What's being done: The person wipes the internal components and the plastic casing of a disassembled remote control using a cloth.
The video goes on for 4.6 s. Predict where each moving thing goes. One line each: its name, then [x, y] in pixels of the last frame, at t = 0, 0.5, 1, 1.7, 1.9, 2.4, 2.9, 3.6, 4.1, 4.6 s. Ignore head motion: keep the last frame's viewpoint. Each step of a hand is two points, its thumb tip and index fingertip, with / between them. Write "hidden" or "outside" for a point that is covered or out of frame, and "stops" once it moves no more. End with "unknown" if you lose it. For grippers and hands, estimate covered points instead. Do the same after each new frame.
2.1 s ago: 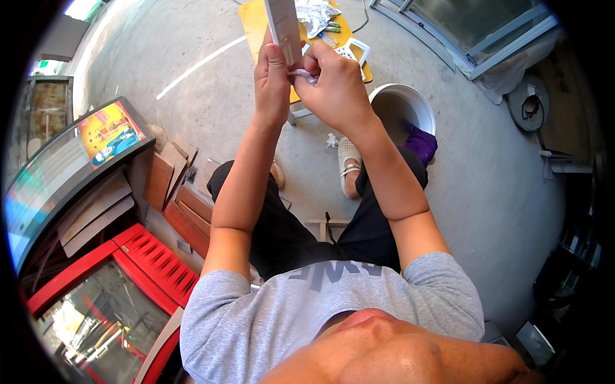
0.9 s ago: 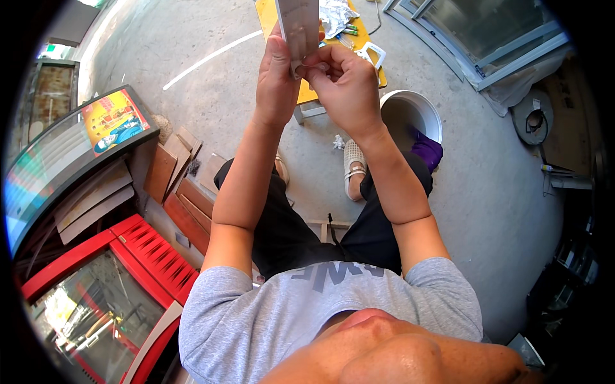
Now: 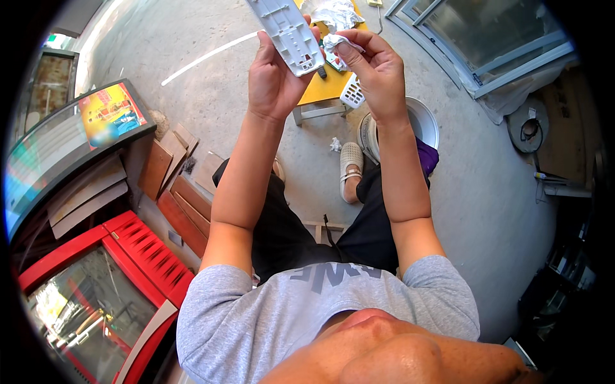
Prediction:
white remote control back casing: [286, 29] [291, 28] [305, 34] [335, 38] [343, 39] [353, 49] [353, 54] [359, 63] [363, 73] [363, 69]
small crumpled white wipe: [335, 47] [328, 67] [347, 48] [348, 40] [344, 52] [356, 57] [360, 52] [369, 52] [375, 44] [385, 43]
left hand: [257, 34]/[297, 15] [265, 33]/[303, 19] [272, 34]/[316, 19] [308, 40]/[345, 37] [318, 43]/[352, 44] [329, 52]/[359, 53] [322, 53]/[361, 55] [335, 59]/[365, 59] [347, 70]/[370, 66] [350, 74]/[361, 58]
right hand: [340, 46]/[339, 34] [329, 64]/[329, 59] [358, 48]/[354, 37] [348, 46]/[353, 35] [343, 54]/[344, 43] [350, 56]/[355, 50] [356, 51]/[363, 44] [368, 49]/[369, 40] [373, 42]/[380, 36] [381, 41]/[389, 39]

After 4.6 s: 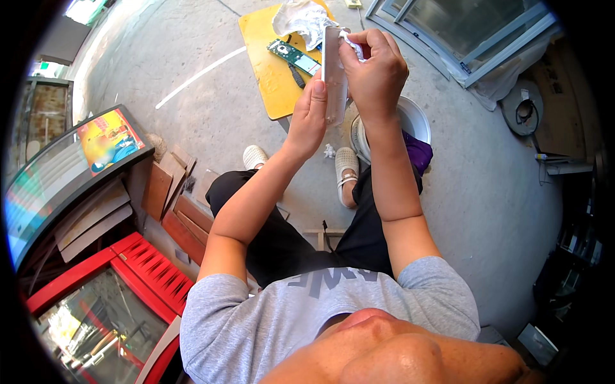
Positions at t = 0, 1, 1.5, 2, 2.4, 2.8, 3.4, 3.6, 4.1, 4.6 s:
white remote control back casing: [334, 75] [266, 48] [272, 46] [339, 44] [301, 74] [306, 79] [310, 75] [302, 80] [300, 76] [312, 74]
small crumpled white wipe: [353, 45] [311, 79] [311, 64] [311, 49] [256, 45] [291, 42] [305, 50] [287, 45] [273, 37] [284, 41]
left hand: [321, 81]/[332, 63] [244, 54]/[281, 37] [246, 51]/[289, 38] [310, 65]/[297, 32] [265, 49]/[258, 36] [289, 56]/[294, 41] [299, 65]/[307, 51] [282, 56]/[284, 41] [262, 47]/[261, 40] [272, 50]/[271, 37]
right hand: [348, 44]/[356, 40] [311, 73]/[311, 66] [311, 63]/[307, 56] [359, 37]/[322, 27] [314, 56]/[284, 66] [316, 55]/[288, 67] [348, 53]/[293, 69] [328, 56]/[286, 82] [322, 56]/[287, 76] [332, 50]/[288, 55]

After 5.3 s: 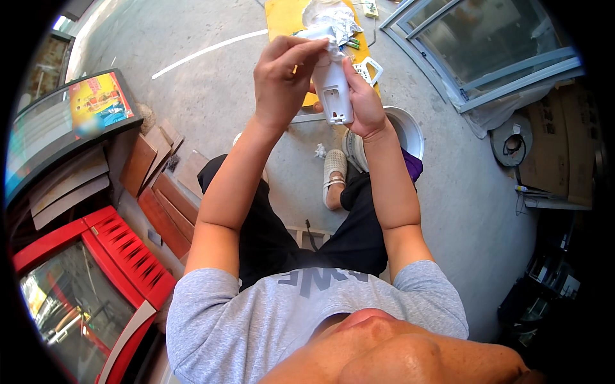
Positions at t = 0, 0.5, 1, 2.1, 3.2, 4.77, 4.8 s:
white remote control back casing: [330, 77] [340, 59] [343, 59] [343, 64] [328, 62] [313, 56] [316, 57]
small crumpled white wipe: [332, 49] [360, 71] [356, 74] hidden hidden [338, 55] [335, 56]
left hand: [320, 59]/[330, 45] [341, 76]/[356, 67] [337, 75]/[351, 68] [335, 71]/[337, 54] [305, 45]/[335, 45] [284, 38]/[329, 35] [285, 38]/[331, 36]
right hand: [354, 58]/[321, 56] [380, 55]/[328, 56] [385, 55]/[330, 51] [373, 53]/[336, 42] [350, 56]/[335, 46] [345, 65]/[344, 51] [342, 66]/[342, 52]

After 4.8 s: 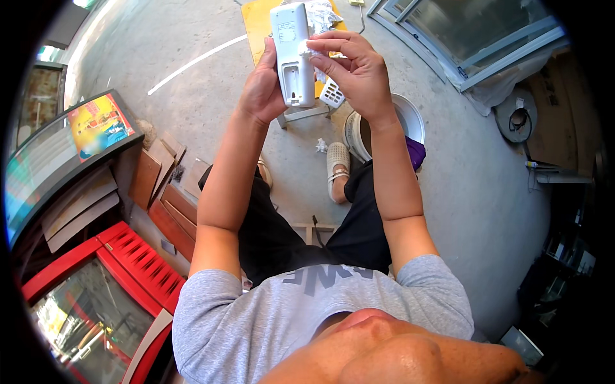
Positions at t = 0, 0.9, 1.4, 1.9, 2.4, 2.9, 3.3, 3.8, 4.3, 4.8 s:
white remote control back casing: [292, 54] [283, 56] [282, 53] [255, 54] [256, 59] [265, 48] [285, 55] [316, 75] stops
small crumpled white wipe: [307, 50] [284, 101] [278, 89] [264, 84] [261, 85] [313, 53] [303, 54] [348, 30] [338, 37] [339, 37]
left hand: [259, 40]/[303, 30] [264, 37]/[291, 38] [260, 38]/[291, 39] [229, 47]/[260, 39] [239, 43]/[259, 37] [236, 41]/[278, 22] [254, 39]/[296, 28] [294, 46]/[336, 56] [304, 52]/[331, 64] [307, 54]/[333, 67]
right hand: [316, 59]/[313, 45] [295, 98]/[287, 89] [290, 90]/[283, 81] [280, 87]/[272, 79] [276, 89]/[271, 83] [318, 52]/[315, 39] [312, 63]/[308, 52] [350, 38]/[352, 29] [345, 44]/[344, 34] [346, 45]/[345, 37]

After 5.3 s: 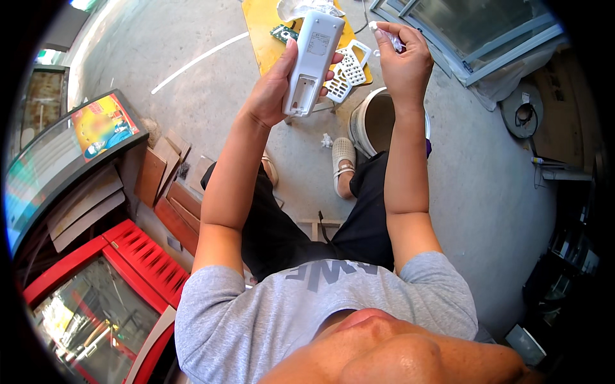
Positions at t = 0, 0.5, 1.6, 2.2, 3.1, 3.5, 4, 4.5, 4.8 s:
white remote control back casing: [313, 63] [285, 52] [279, 48] [279, 48] [282, 48] [283, 47] [268, 45] [262, 42] [263, 42]
small crumpled white wipe: [386, 36] [317, 80] [296, 73] [297, 76] [305, 67] [304, 67] [296, 75] [292, 73] [290, 77]
left hand: [290, 41]/[329, 44] [262, 38]/[302, 29] [252, 36]/[295, 29] [251, 34]/[292, 30] [259, 34]/[298, 34] [256, 33]/[295, 33] [237, 31]/[278, 22] [224, 32]/[270, 14] [232, 34]/[267, 13]
right hand: [377, 32]/[378, 25] [308, 89]/[303, 80] [300, 75]/[302, 62] [293, 79]/[300, 68] [297, 68]/[312, 58] [296, 69]/[311, 61] [298, 74]/[304, 60] [291, 82]/[290, 68] [285, 80]/[284, 72]

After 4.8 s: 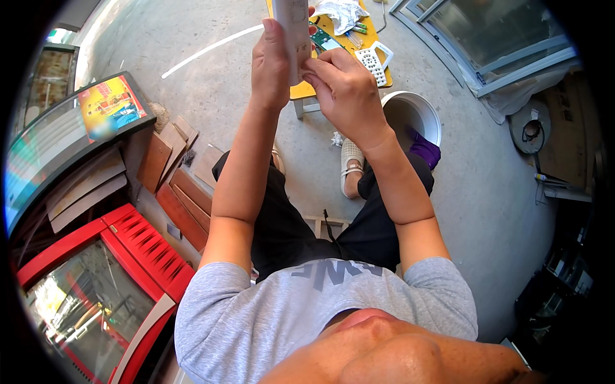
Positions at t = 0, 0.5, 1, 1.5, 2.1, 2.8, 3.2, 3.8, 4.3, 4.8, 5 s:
white remote control back casing: [293, 34] [284, 32] [281, 30] [283, 36] [293, 34] [322, 43] [320, 40] [325, 28] [276, 27] [290, 34] [301, 37]
small crumpled white wipe: [318, 72] [312, 77] [319, 75] [330, 66] [335, 70] [351, 64] [348, 67] [345, 60] [343, 56] [342, 49] [332, 51]
left hand: [264, 21]/[299, 4] [250, 18]/[292, 3] [242, 25]/[275, 6] [247, 28]/[292, 15] [265, 28]/[304, 18] [297, 28]/[335, 34] [299, 25]/[334, 29] [310, 30]/[337, 27] [234, 17]/[275, 3] [261, 22]/[298, 14] [273, 23]/[310, 19]
right hand: [311, 75]/[311, 66] [314, 80]/[312, 70] [310, 76]/[313, 66] [321, 65]/[326, 56] [325, 68]/[332, 65] [337, 60]/[343, 54] [336, 63]/[343, 57] [320, 68]/[332, 67] [344, 52]/[344, 41] [339, 47]/[336, 40] [331, 51]/[331, 44]

